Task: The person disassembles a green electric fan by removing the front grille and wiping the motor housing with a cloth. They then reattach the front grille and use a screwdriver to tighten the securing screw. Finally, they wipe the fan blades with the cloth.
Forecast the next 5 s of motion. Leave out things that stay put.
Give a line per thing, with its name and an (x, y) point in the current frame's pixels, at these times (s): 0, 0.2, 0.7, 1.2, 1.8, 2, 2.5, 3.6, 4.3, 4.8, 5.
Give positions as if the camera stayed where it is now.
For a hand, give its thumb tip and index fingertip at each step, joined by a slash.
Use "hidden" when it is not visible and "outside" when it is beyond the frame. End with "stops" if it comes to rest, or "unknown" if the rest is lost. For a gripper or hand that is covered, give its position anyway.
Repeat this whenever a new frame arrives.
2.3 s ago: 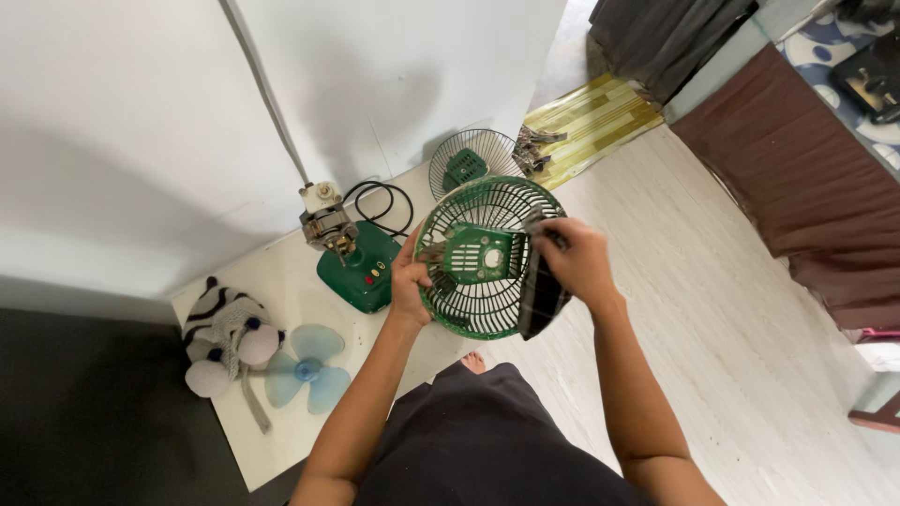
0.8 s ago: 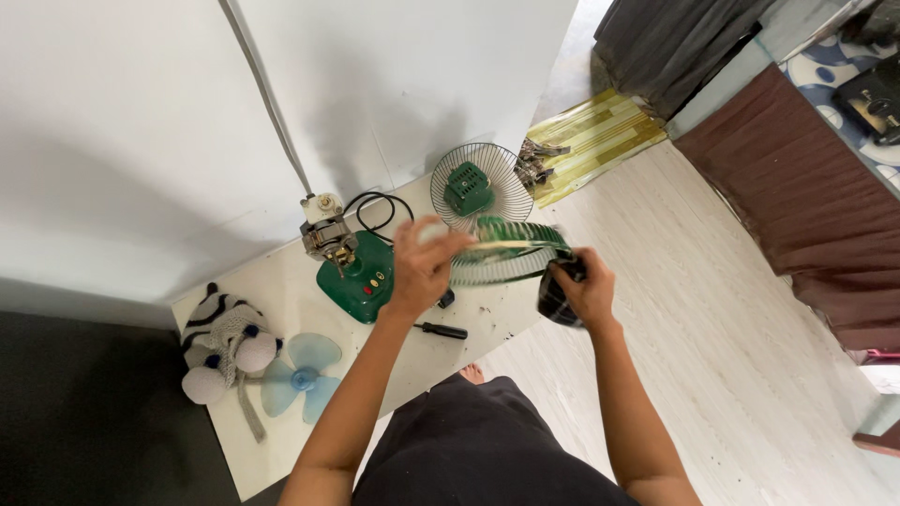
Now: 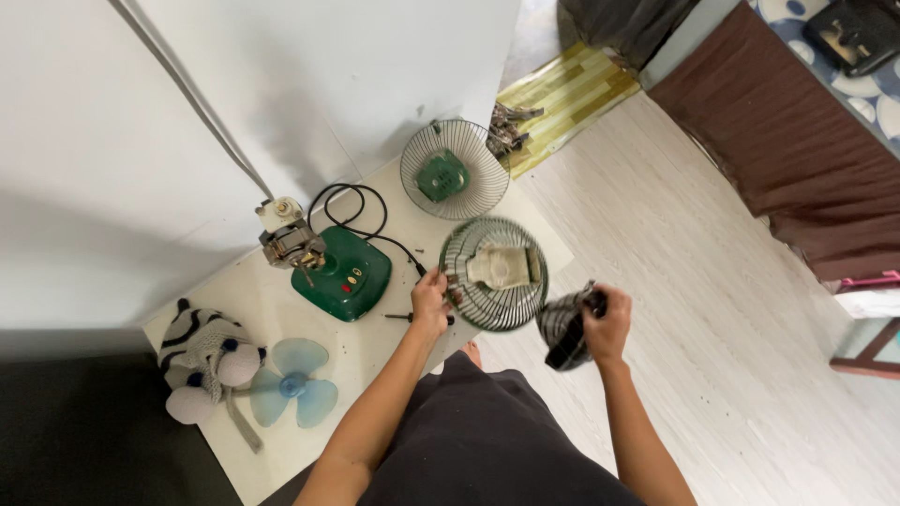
green plastic fan grille: (494, 273) (500, 254) (494, 294) (468, 301) (449, 289) (470, 251) (395, 335) (246, 346) stops
black plaid cloth: (567, 329) (582, 303) (529, 244) (502, 251) (428, 327) (428, 327) (428, 327) (269, 281) (340, 242) (280, 268) (292, 260)
left hand: (443, 274)/(448, 265) (441, 261)/(445, 249) (455, 256)/(469, 281) (380, 277)/(400, 301) (361, 282)/(386, 295) (361, 282)/(378, 271) (332, 349)/(336, 307) (291, 302)/(247, 257) (327, 279)/(313, 260) stops
right hand: (586, 305)/(595, 289) (593, 295)/(601, 280) (507, 276)/(512, 240) (538, 202)/(539, 216) (500, 229)/(488, 219) (506, 258)/(520, 237) (450, 362)/(447, 334) (334, 261)/(338, 227) (383, 222)/(374, 214) (325, 254)/(333, 233) (341, 244)/(346, 225)

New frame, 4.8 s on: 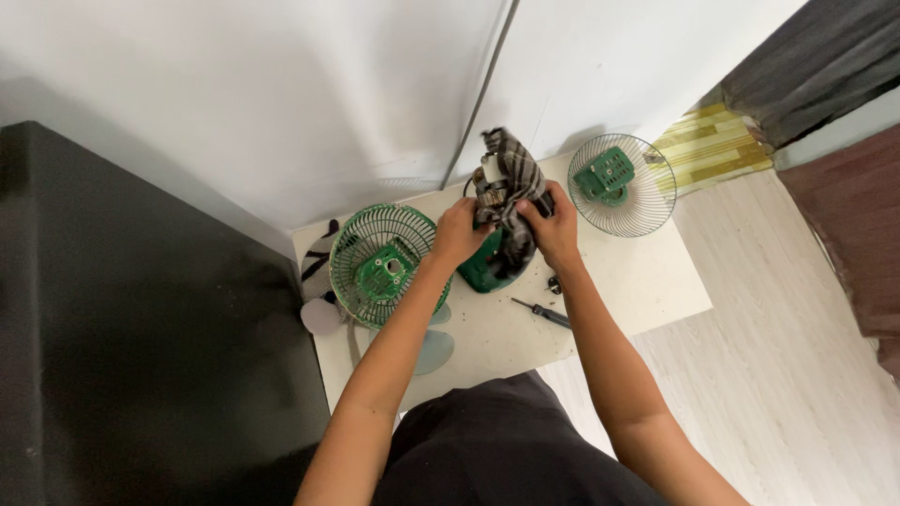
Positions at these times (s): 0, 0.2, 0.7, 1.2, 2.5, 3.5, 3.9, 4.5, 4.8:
black plaid cloth: (515, 197) (525, 194) (536, 204) (480, 209) (530, 178) (552, 204) (540, 216) (540, 230) (535, 218)
left hand: (492, 228)/(482, 209) (491, 225)/(482, 210) (491, 227)/(481, 210) (488, 220)/(481, 212) (496, 223)/(491, 207) (499, 232)/(488, 216) (494, 216)/(483, 190) (497, 215)/(478, 187) (498, 181)/(452, 160)
right hand: (517, 204)/(527, 189) (535, 200)/(540, 186) (534, 197)/(536, 177) (497, 212)/(483, 204) (519, 177)/(519, 132) (548, 209)/(548, 186) (509, 227)/(528, 199) (533, 227)/(544, 206) (501, 253)/(509, 235)

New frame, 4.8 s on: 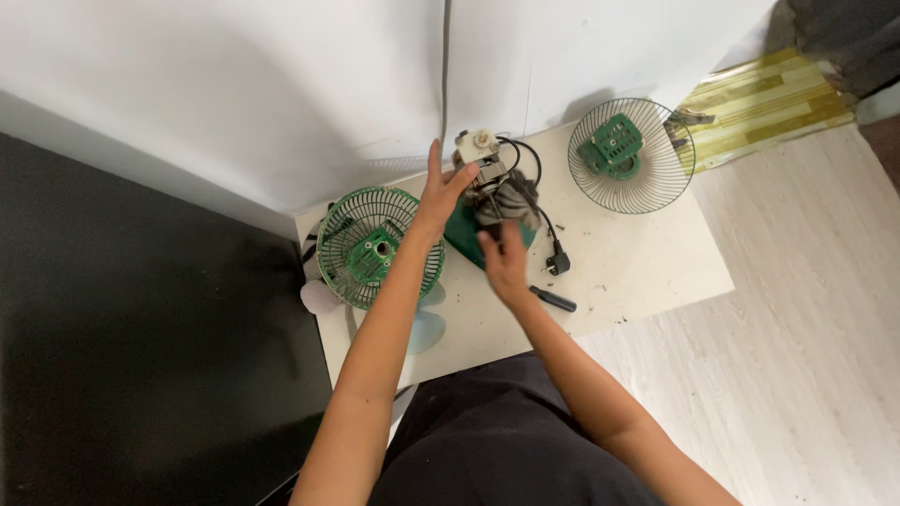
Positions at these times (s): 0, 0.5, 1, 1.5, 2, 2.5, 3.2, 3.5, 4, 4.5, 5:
black plaid cloth: (506, 207) (459, 255) (496, 226) (427, 256) (335, 271) (30, 181) (170, 185) (79, 125) (487, 133) (581, 171) (648, 232)
left hand: (472, 166)/(436, 144) (465, 168)/(445, 148) (465, 172)/(445, 154) (445, 174)/(440, 162) (416, 216)/(414, 198) (470, 213)/(462, 204) (470, 208)/(463, 202) (469, 210)/(464, 203) (458, 232)/(453, 223) (486, 274)/(479, 266) (503, 301)/(510, 291)
right hand: (487, 240)/(495, 221) (480, 260)/(477, 244) (512, 250)/(516, 217) (470, 282)/(459, 264) (533, 257)/(523, 239) (479, 206)/(469, 185) (553, 166)/(561, 171) (497, 176)/(510, 162) (526, 158)/(526, 143) (526, 200)/(517, 182) (605, 245)/(593, 235)

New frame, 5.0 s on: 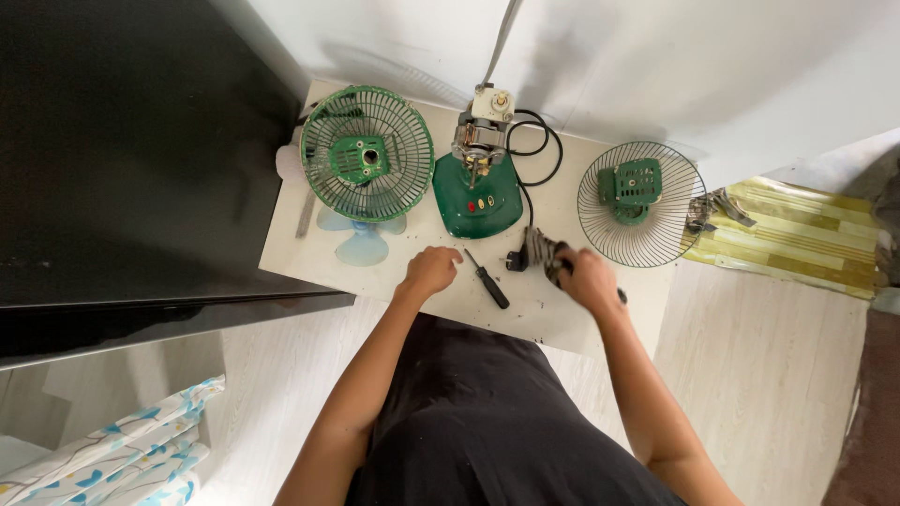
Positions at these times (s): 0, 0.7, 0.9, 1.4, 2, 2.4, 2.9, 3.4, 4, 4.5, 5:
green plastic fan grille: (366, 155) (371, 149) (369, 144) (382, 243) (460, 239) (454, 247) (473, 203) (472, 182) (481, 183) (493, 172) (486, 166)
black plaid cloth: (551, 259) (476, 270) stops
left hand: (447, 266)/(459, 262) (333, 182)/(316, 175) (322, 170)/(316, 160) (319, 245)/(339, 217) (390, 225)/(404, 198) (401, 220)/(403, 197) (400, 221)/(414, 187) (390, 204)/(409, 170) (408, 195)/(418, 151) (411, 186)/(424, 146) (419, 165)/(428, 133)
right hand: (564, 272)/(560, 258) (560, 265)/(559, 254) (523, 238)/(529, 233) (431, 247)/(434, 210) (513, 240)/(518, 224) (502, 273)/(507, 261) (542, 198)/(546, 179) (542, 170)/(546, 154) (538, 183)/(542, 156) (561, 170)/(564, 154) (554, 174)/(554, 156)

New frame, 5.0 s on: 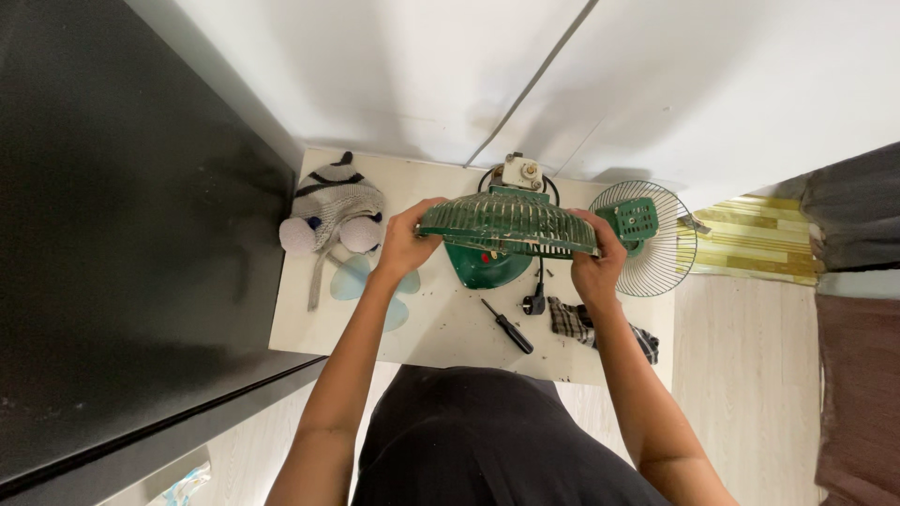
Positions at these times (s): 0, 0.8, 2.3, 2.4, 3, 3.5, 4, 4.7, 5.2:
green plastic fan grille: (506, 226) (501, 218) (489, 289) (488, 289) (496, 274) (501, 268) (503, 262) (510, 226) (512, 229)
left hand: (440, 232)/(447, 202) (424, 231)/(437, 213) (435, 261)/(446, 229) (435, 259)/(446, 228) (440, 259)/(447, 220) (442, 258)/(446, 219) (439, 261)/(447, 217) (433, 232)/(450, 200) (447, 263)/(430, 258)
right hand: (574, 229)/(574, 213) (570, 214)/(568, 201) (538, 298)/(551, 272) (537, 297)/(550, 271) (546, 277)/(561, 250) (547, 273)/(564, 241) (553, 266)/(567, 234) (577, 232)/(572, 212) (572, 272)/(603, 266)

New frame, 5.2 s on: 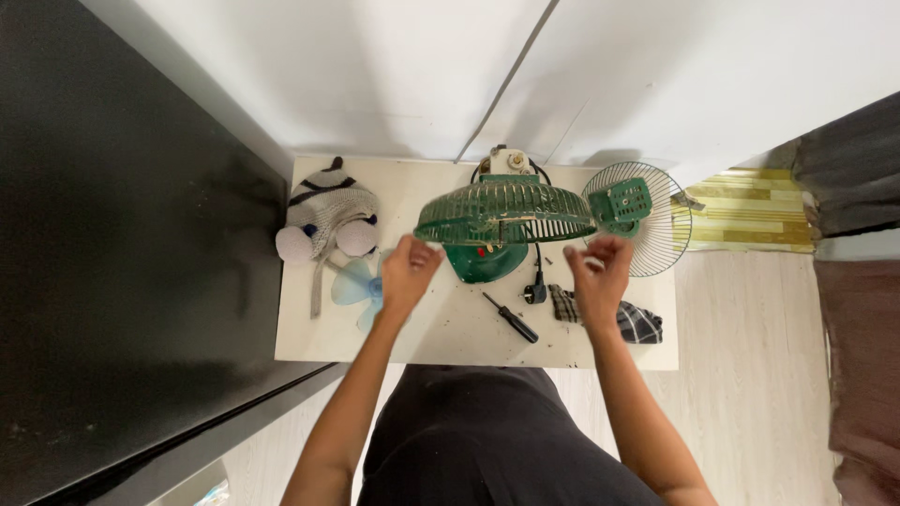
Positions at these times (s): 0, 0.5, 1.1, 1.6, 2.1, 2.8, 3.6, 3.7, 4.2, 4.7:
black-handled screwdriver: (512, 319) (512, 319) (512, 319) (498, 310) (589, 324) (639, 365) (608, 374) (609, 375) (593, 347) (578, 355)
small screw: (548, 260) (548, 260) (548, 260) (548, 260) (543, 265) (590, 289) (555, 309) (554, 310) (549, 302) (533, 303)
left hand: (444, 252)/(426, 248) (406, 155)/(414, 138) (498, 151)/(512, 157) (404, 248)/(404, 243) (535, 275)/(539, 273) (576, 296)/(588, 284) (541, 306)/(556, 301) (537, 307)/(555, 303) (541, 300)/(549, 297) (523, 297)/(534, 294)
right hand: (568, 248)/(597, 239) (491, 262)/(517, 248) (475, 230)/(518, 224) (498, 319)/(501, 297) (583, 319)/(590, 331) (616, 328)/(605, 314) (572, 344)/(568, 329) (572, 344)/(567, 330) (565, 347)/(564, 318) (547, 332)/(542, 316)

